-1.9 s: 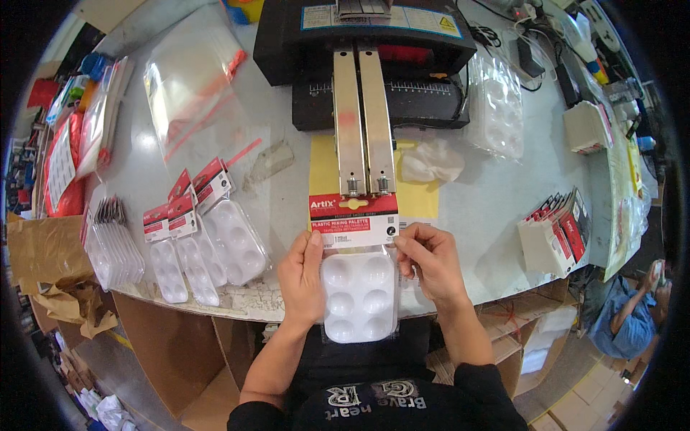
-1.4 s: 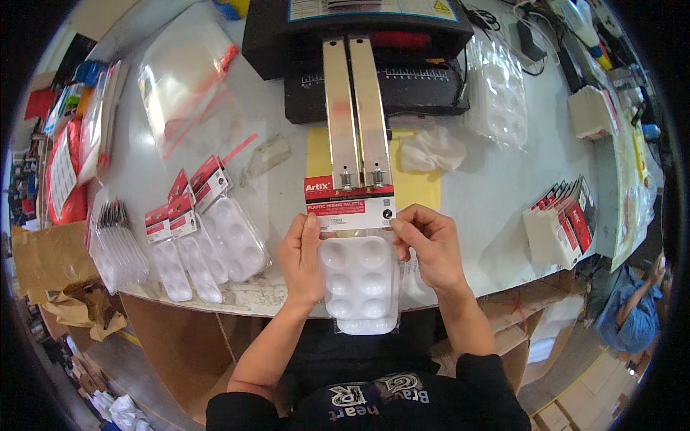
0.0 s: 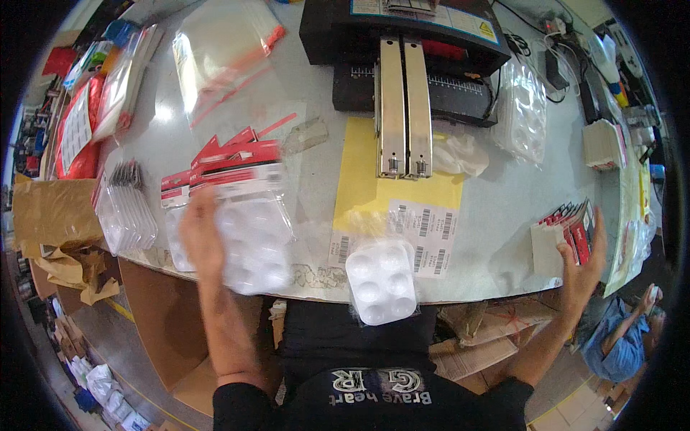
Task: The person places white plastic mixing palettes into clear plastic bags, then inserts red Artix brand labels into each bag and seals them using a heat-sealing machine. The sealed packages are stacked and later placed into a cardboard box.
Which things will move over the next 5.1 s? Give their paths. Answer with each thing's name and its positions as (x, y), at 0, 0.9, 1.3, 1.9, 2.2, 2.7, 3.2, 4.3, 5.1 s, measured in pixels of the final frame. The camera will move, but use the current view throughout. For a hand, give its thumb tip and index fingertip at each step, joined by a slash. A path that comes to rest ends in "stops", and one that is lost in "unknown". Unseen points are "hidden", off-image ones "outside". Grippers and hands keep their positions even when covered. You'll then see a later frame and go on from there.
bagged white palette with red header card: (250, 224) (204, 248) stops
bagged white palette: (382, 280) (397, 295) (399, 306) (377, 290) (375, 276) (379, 242) (249, 218) stops
red Artix header card: hidden (550, 249) (432, 261) (393, 226) (383, 206) (365, 161) (250, 155) stops
bagged white palette: hidden (380, 248) (380, 248) (380, 248) (380, 248) (380, 248) (380, 248) (418, 303) (379, 293)
red Artix header card: hidden hidden hidden hidden hidden hidden (580, 233) (464, 259) (394, 226)
left hand: (213, 179)/(214, 177) (394, 267)/(402, 261) (391, 275)/(393, 270) (347, 242)/(354, 244) (344, 220)/(349, 232) (333, 184)/(337, 195) (360, 241)/(344, 238) (405, 278)/(411, 267) (347, 245)/(356, 247)
right hand: (561, 237)/(598, 207) (521, 267)/(549, 237) (421, 270)/(443, 257) (433, 261)/(429, 263) (421, 236)/(420, 243) (469, 194)/(462, 186) (564, 251)/(591, 215) (463, 275)/(477, 252) (438, 261)/(434, 263)

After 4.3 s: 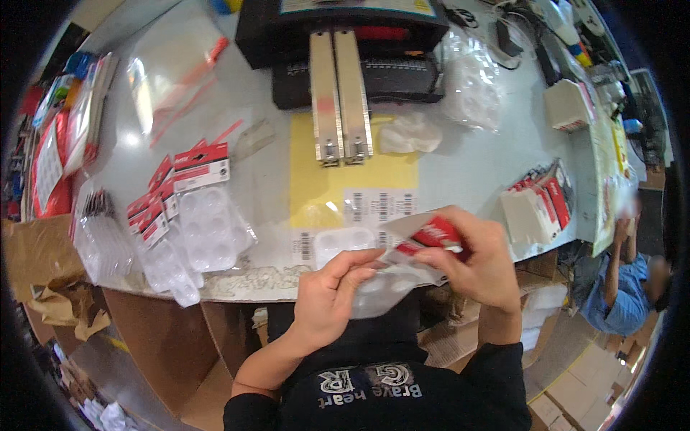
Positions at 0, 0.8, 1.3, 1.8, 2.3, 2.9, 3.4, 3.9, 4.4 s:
bagged white palette: (386, 289) (343, 284) (340, 228) (220, 230) stops
red Artix header card: (426, 237) (347, 212) (312, 151) (197, 169) (204, 164) stops
bagged white palette: (341, 241) (341, 241) (341, 241) (341, 241) (352, 271) (363, 286) (346, 278) (341, 264) (344, 237)
red Artix header card: hidden hidden hidden hidden (546, 198) (400, 237) (354, 216) (338, 199) (325, 172)
left hand: (367, 266)/(373, 253) (304, 240)/(315, 241) (297, 172)/(306, 190) (203, 198)/(184, 194) (332, 239)/(334, 233) (350, 259)/(351, 256) (307, 237)/(313, 234) (302, 212)/(315, 222) (297, 192)/(306, 205)
right hand: (426, 253)/(438, 227) (399, 243)/(397, 246) (379, 172)/(377, 181) (567, 197)/(580, 177) (539, 211)/(563, 188) (386, 257)/(398, 230) (400, 239)/(397, 244) (377, 212)/(378, 222) (378, 179)/(375, 189)

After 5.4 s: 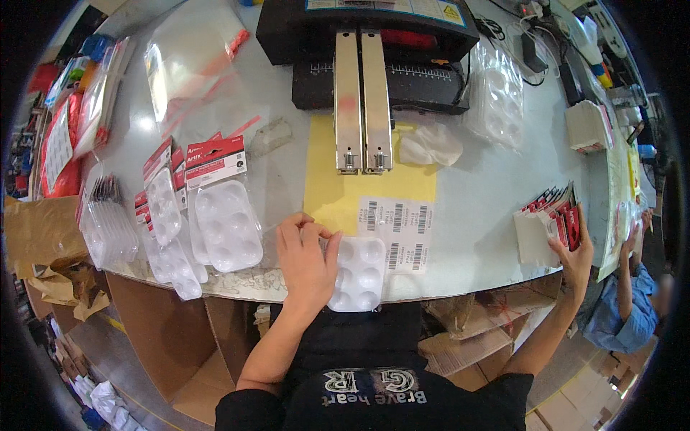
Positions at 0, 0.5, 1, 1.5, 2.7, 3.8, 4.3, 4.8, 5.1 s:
bagged white palette: (357, 274) (377, 297) (372, 305) (352, 287) (190, 220) stops
red Artix header card: (569, 222) (415, 237) (405, 251) (363, 222) (185, 158) stops
stack of bagged white palettes: (497, 97) (497, 97) (497, 97) (497, 97) (497, 97) (405, 261) (364, 269) (354, 228) (354, 228)
bagged white palette: hidden hidden hidden hidden hidden hidden (359, 244) (359, 244) (359, 296)
red Artix header card: hidden hidden hidden hidden (565, 225) (562, 218) (565, 231) (440, 221) (420, 233)
left hand: (335, 239)/(321, 238) (367, 268)/(369, 262) (365, 261)/(368, 260) (320, 239)/(328, 237) (348, 240)/(347, 221) (433, 268)/(411, 224) (368, 286)/(314, 239) (341, 252)/(324, 243) (348, 273)/(348, 265)
right hand: (550, 242)/(578, 205) (406, 259)/(420, 233) (398, 265)/(414, 244) (403, 252)/(402, 255) (550, 245)/(577, 211) (542, 242)/(577, 204) (553, 242)/(580, 225) (426, 248)/(447, 214) (415, 263)/(430, 228)

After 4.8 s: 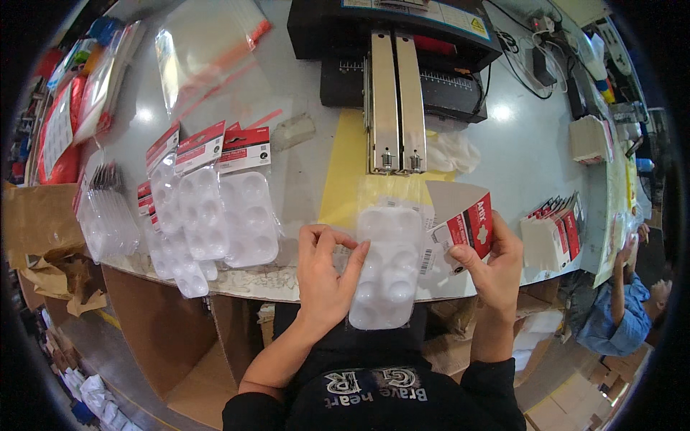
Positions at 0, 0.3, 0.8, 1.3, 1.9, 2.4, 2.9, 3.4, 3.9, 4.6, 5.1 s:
bagged white palette: (388, 253) (392, 295) (393, 305) (373, 300) (372, 267) (337, 254) (337, 326) (463, 255) stops
red Artix header card: (464, 224) (450, 235) (422, 254) (380, 237) (368, 184) (339, 167) (354, 238) (464, 190) stops
metal staple magazine rail: hidden hidden hidden hidden hidden hidden hidden hidden (381, 178) (377, 218) (377, 218)
metal staple magazine rail: hidden hidden hidden hidden hidden hidden hidden hidden (410, 172) (403, 208) (403, 208)
left hand: (362, 251)/(345, 242) (375, 272)/(373, 264) (380, 272)/(382, 270) (339, 251)/(347, 255) (334, 202)/(339, 216) (299, 182)/(303, 199) (305, 258)/(314, 270) (365, 182)/(366, 161) (365, 176)/(364, 172) (360, 252)/(356, 253) (341, 260)/(333, 261)
right hand: (449, 249)/(467, 217) (444, 262)/(455, 230) (422, 273)/(437, 250) (432, 264)/(428, 269) (418, 203)/(416, 213) (512, 195)/(497, 201) (489, 299)/(477, 244) (492, 200)/(509, 185) (403, 169)/(414, 140) (454, 161)/(449, 155) (406, 4)/(436, 9)

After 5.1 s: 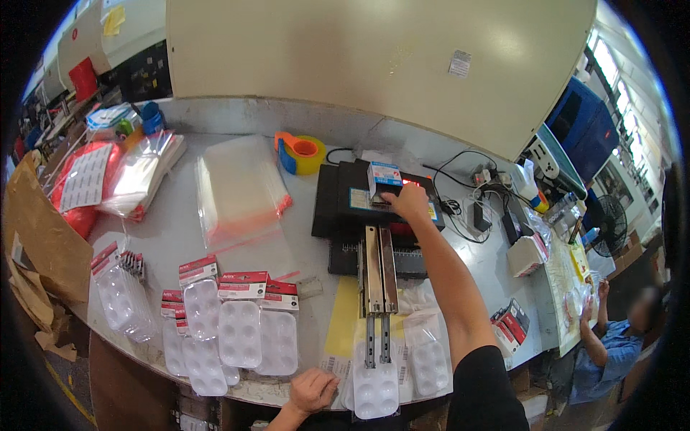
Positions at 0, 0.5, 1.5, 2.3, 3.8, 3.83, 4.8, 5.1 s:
strip of metal staples: hidden hidden (380, 401) (375, 381) (375, 346) (373, 348) hidden hidden
metal staple magazine rail: (370, 340) (370, 340) (370, 340) (370, 340) (371, 343) (370, 341) (369, 316) hidden
metal staple magazine rail: (385, 338) (385, 338) (385, 338) (385, 338) (385, 338) (385, 338) (387, 316) hidden
left hand: (337, 378)/(332, 379) (340, 378)/(335, 379) (366, 404)/(372, 394) (358, 384)/(349, 376) (375, 375)/(360, 358) (375, 374)/(360, 358) (350, 349)/(334, 345) (356, 371)/(344, 372)
right hand: (384, 196)/(403, 196) (392, 202)/(407, 198) (389, 403)/(394, 395) (389, 383)/(387, 376) (373, 358)/(378, 336) (373, 360)/(379, 336) (387, 319)/(400, 309) (446, 305)/(452, 301)

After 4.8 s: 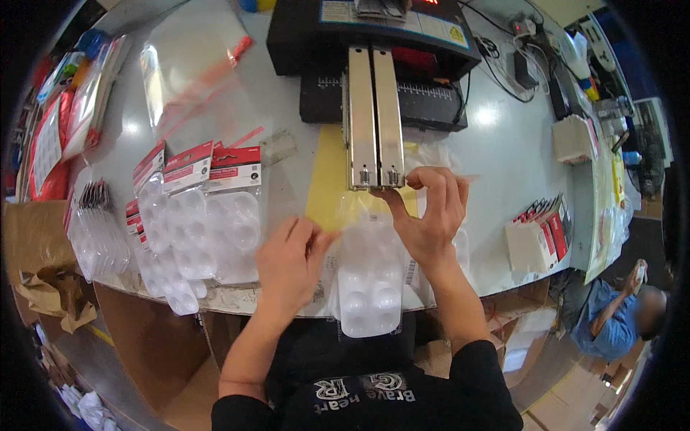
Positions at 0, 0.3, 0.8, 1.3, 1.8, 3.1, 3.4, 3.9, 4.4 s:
red Artix header card: (444, 196) (444, 196) (393, 278) (427, 286) (418, 275) (341, 172) (308, 181) (194, 174) (194, 174)
bagged white palette: (370, 259) (370, 259) (380, 342) (382, 331) (381, 330) (359, 253) (312, 268) (205, 251) (205, 251)
bagged white palette: hidden hidden hidden hidden hidden hidden (374, 262) (374, 262) (386, 311)
red Artix header card: hidden hidden hidden hidden hidden hidden hidden (554, 224) (517, 263)
left hand: (337, 238)/(314, 233) (348, 267)/(332, 268) (360, 297)/(352, 290) (373, 311)/(369, 292) (371, 297)/(371, 294) (317, 192)/(325, 209) (260, 205)/(269, 210) (335, 216)/(320, 210) (380, 274)/(382, 267)
right hand: (391, 192)/(411, 180) (480, 180)/(488, 175) (408, 323)/(422, 317) (412, 302)/(417, 266) (408, 279)/(415, 257) (400, 196)/(398, 207) (484, 215)/(476, 213) (537, 244)/(562, 203) (488, 280)/(505, 242)

